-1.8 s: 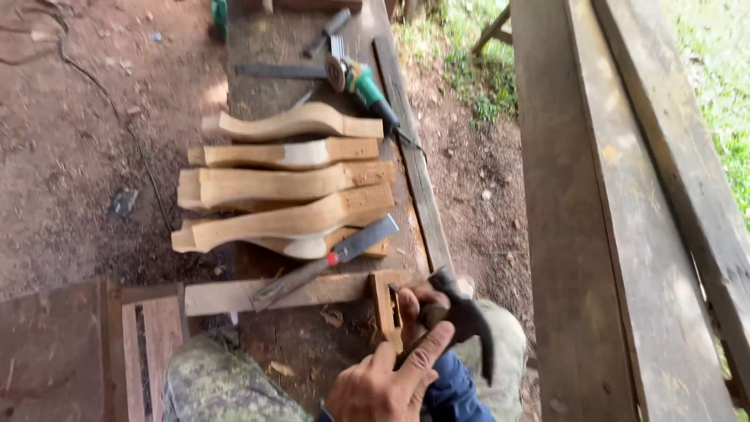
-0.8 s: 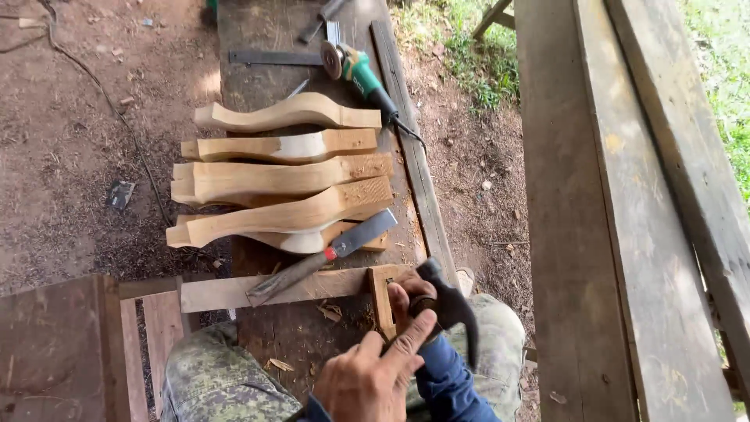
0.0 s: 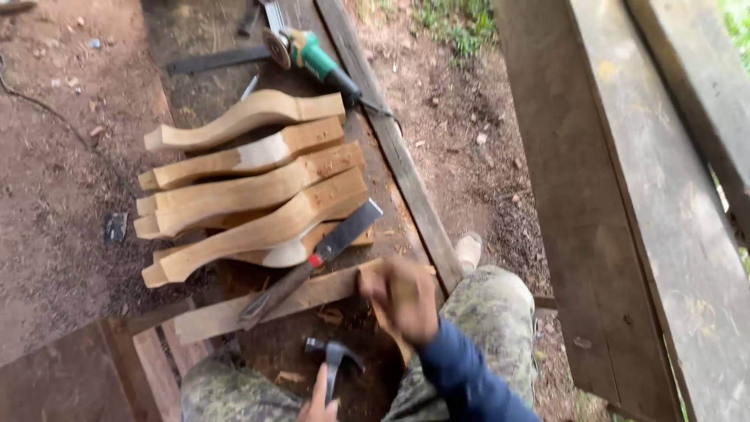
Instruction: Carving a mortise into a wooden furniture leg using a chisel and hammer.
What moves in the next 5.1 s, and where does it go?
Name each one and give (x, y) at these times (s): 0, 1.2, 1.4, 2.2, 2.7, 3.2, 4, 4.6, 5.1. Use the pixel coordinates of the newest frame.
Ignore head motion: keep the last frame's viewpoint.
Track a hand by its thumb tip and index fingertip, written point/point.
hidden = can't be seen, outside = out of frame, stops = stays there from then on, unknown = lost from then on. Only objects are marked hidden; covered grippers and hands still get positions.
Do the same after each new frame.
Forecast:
claw hammer with dark handle: hidden (338, 356) (339, 354) (334, 357) (336, 352) (331, 376) (332, 350) stops
narrow chisel with round wooden handle: (402, 287) (512, 196) (507, 206) (425, 239) (442, 257) stops
wide chisel with red band: (314, 261) (314, 261) (314, 261) (314, 261) (314, 261) (311, 290) (489, 302) (464, 298) (458, 292)
right hand: (366, 283)/(378, 287) (462, 284)/(462, 292) (472, 297)/(469, 292) (431, 282)/(419, 281) (392, 289)/(381, 275) (297, 321)/(286, 304) (490, 328)/(483, 311) (454, 321)/(451, 307) (447, 316)/(443, 301)

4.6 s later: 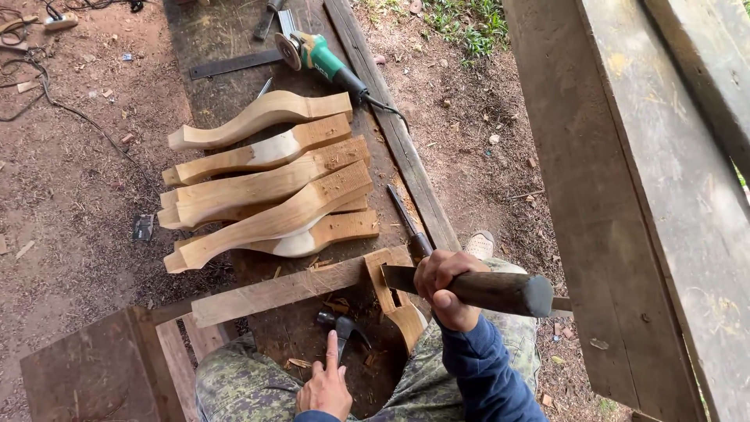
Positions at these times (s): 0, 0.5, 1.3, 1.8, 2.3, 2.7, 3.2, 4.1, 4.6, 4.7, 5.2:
claw hammer with dark handle: (341, 338) (341, 338) (357, 350) (449, 317) (467, 337) (436, 350) (477, 328) (328, 343) (303, 343) (304, 346) (330, 352)
wide chisel with red band: (463, 286) (456, 279) (428, 281) hidden hidden hidden hidden (445, 265) (433, 242) (433, 241) (434, 259)
left hand: (342, 367)/(328, 330) (342, 368)/(328, 330) (353, 406)/(336, 343) (417, 396)/(427, 324) (421, 414)/(438, 333) (425, 407)/(442, 330) (437, 379)/(465, 307) (321, 395)/(303, 338) (304, 397)/(294, 346) (304, 398)/(293, 346) (332, 407)/(316, 350)
right hand: (441, 299)/(441, 288) (435, 293)/(435, 283) (397, 299)/(407, 286) (388, 284)/(407, 268) (383, 280)/(385, 258) (394, 272)/(385, 244) (388, 287)/(391, 236) (422, 286)/(435, 274) (407, 262)/(425, 272) (406, 262)/(426, 273) (404, 276)/(424, 273)

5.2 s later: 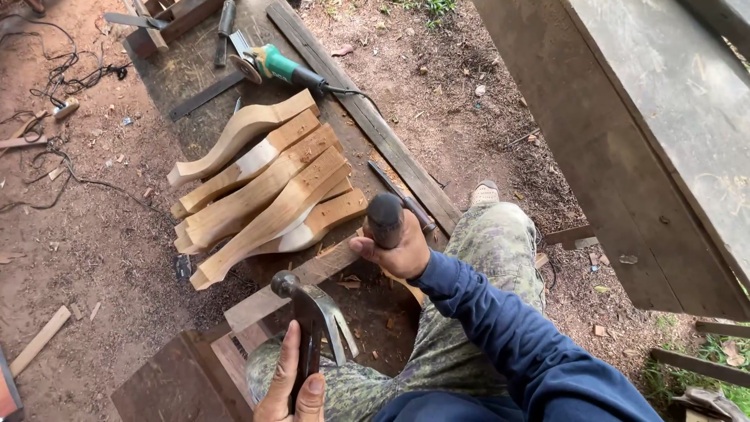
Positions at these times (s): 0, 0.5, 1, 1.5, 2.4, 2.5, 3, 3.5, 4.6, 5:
claw hammer with dark handle: (309, 328) (325, 316) (388, 294) (384, 339) (320, 306) (322, 302) (411, 269) (394, 274) (313, 295) (342, 286)
wide chisel with red band: (384, 226) (402, 248) hidden hidden (420, 255) (423, 248) (431, 248) hidden (414, 237) (407, 242)
left hand: (318, 373)/(298, 330) (327, 371)/(306, 315) (370, 361)/(369, 295) (365, 383)/(357, 319) (322, 356)/(300, 309) (323, 355)/(302, 309) (384, 345)/(380, 282) (369, 345)/(372, 276) (310, 350)/(291, 299) (338, 345)/(318, 288)
right hand: (353, 247)/(373, 240) (365, 264)/(391, 264) (362, 265)/(378, 257) (361, 282)/(365, 258) (377, 262)/(394, 260) (380, 261)/(395, 259) (384, 257)/(388, 251) (367, 274)/(373, 261) (373, 250)/(388, 249) (370, 249)/(381, 247)

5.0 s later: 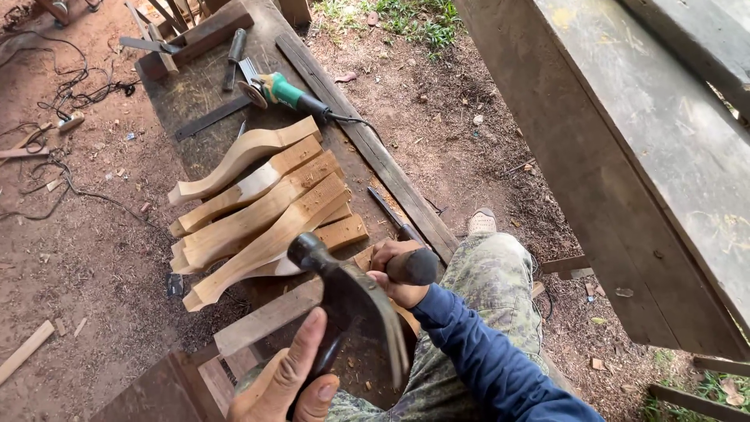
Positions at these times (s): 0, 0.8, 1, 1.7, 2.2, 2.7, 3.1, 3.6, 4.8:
claw hammer with dark handle: (340, 314) (386, 288) (378, 285) (372, 296) (316, 319) (335, 316) (404, 292) (326, 348) (353, 374)
wide chisel with red band: (407, 267) hidden hidden hidden (402, 278) (411, 276) (427, 269) (452, 259) (340, 266)
left hand: (333, 375)/(316, 316) (355, 360)/(359, 294) (353, 351)/(361, 287) (349, 352)/(349, 284) (314, 375)/(296, 321) (326, 376)/(309, 318) (373, 367)/(379, 303) (331, 380)/(311, 348) (359, 401)/(343, 371)
right hand: (370, 274)/(381, 272) (360, 277)/(362, 257) (367, 273)/(361, 260) (350, 283)/(354, 270) (374, 294)/(389, 289) (379, 295)/(390, 285) (379, 280)/(390, 280) (463, 283)/(433, 258) (320, 300)/(324, 278)

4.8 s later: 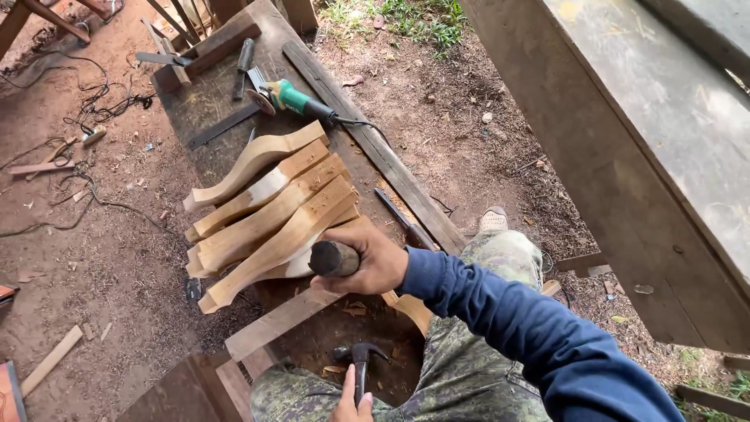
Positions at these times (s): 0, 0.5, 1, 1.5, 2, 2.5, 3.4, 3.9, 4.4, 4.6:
claw hammer with dark handle: (360, 368) (305, 352) (274, 353) (272, 394) (288, 352) (291, 352) (317, 363) (324, 342) (290, 361) (280, 385)
wide chisel with red band: (339, 258) (351, 276) (352, 276) (359, 284) (343, 274) (355, 286) (361, 286) (365, 287) (364, 306) (366, 308)
left hand: (365, 394)/(349, 365) (314, 379)/(291, 344) (304, 392)/(268, 341) (320, 391)/(292, 338) (313, 384)/(288, 324) (312, 392)/(286, 334) (337, 394)/(317, 339) (337, 380)/(319, 347) (314, 391)/(292, 349) (330, 399)/(307, 350)
right hand: (320, 291)/(323, 270) (339, 293)/(339, 276) (340, 305)/(339, 286) (359, 303)/(349, 280) (332, 305)/(330, 281) (341, 305)/(345, 290) (375, 307)/(357, 279) (349, 308)/(367, 298) (350, 320)/(360, 308) (353, 318)/(364, 307)

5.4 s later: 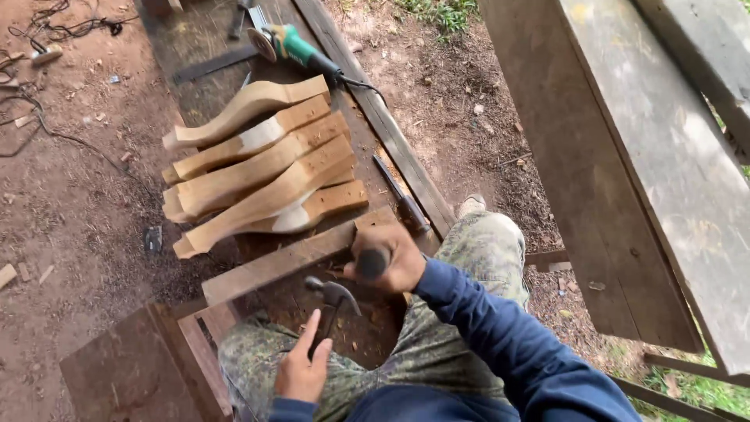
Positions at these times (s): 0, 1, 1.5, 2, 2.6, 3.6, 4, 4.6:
claw hammer with dark handle: (327, 314) (315, 364) stops
narrow chisel with round wooden handle: (402, 196) (402, 196) (413, 213) (348, 332) (373, 347) (411, 299) (427, 313) (424, 308)
wide chisel with red band: (373, 260) (352, 299) (323, 237) stops
left hand: (328, 342)/(312, 312) (354, 357)/(324, 311) (313, 277)/(300, 249) (344, 316)/(353, 317) (369, 331)/(391, 344) (401, 279)/(409, 288) (416, 293)/(425, 301) (412, 286)/(424, 294)
right hand: (361, 265)/(380, 260) (385, 295)/(374, 287) (417, 230)/(429, 222) (392, 343)/(386, 312) (380, 366)/(366, 367) (426, 280)/(405, 300) (437, 324)/(429, 334) (429, 313)/(419, 327)

